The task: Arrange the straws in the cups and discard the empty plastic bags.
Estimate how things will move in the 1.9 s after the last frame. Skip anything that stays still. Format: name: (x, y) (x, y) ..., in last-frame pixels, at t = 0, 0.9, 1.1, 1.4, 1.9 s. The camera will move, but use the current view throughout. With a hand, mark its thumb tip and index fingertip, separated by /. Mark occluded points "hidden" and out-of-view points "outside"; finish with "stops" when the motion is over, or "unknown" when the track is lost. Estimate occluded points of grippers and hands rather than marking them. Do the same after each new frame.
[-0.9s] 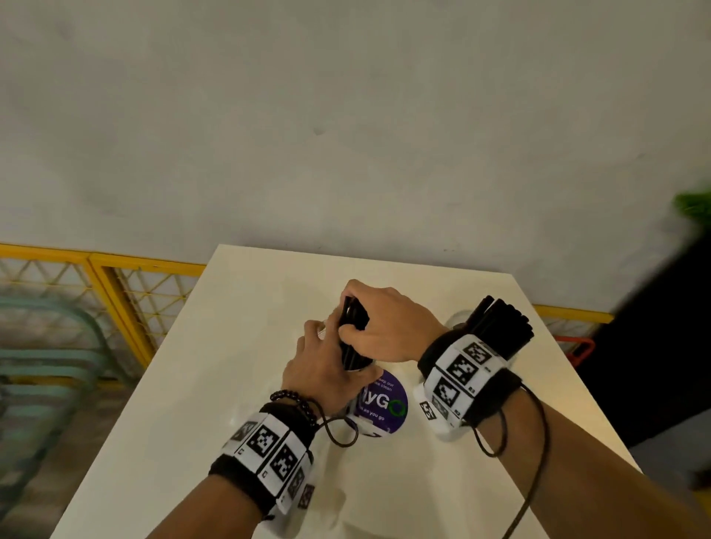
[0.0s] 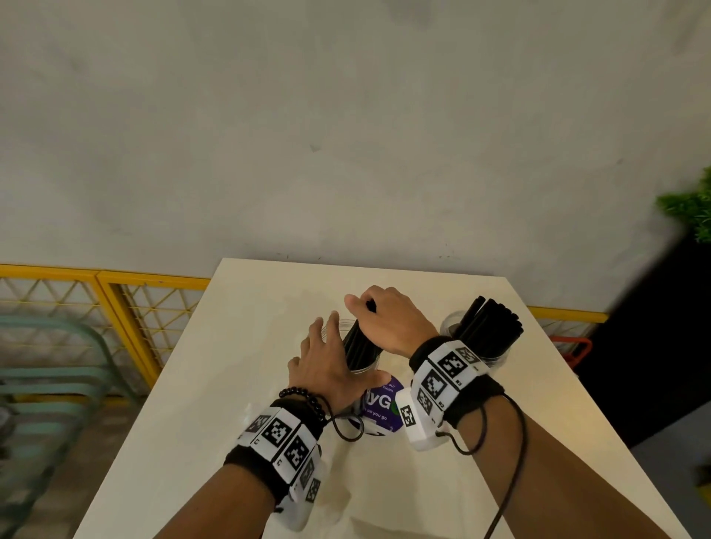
small clear plastic bag: hidden (310, 463) (310, 463) (317, 498) outside
left hand: (391, 375)/(333, 311) (316, 422)/(307, 424) (320, 510)/(310, 429) (297, 521)/(301, 498) outside
right hand: (348, 294)/(359, 308) (415, 495)/(419, 478) outside outside outside

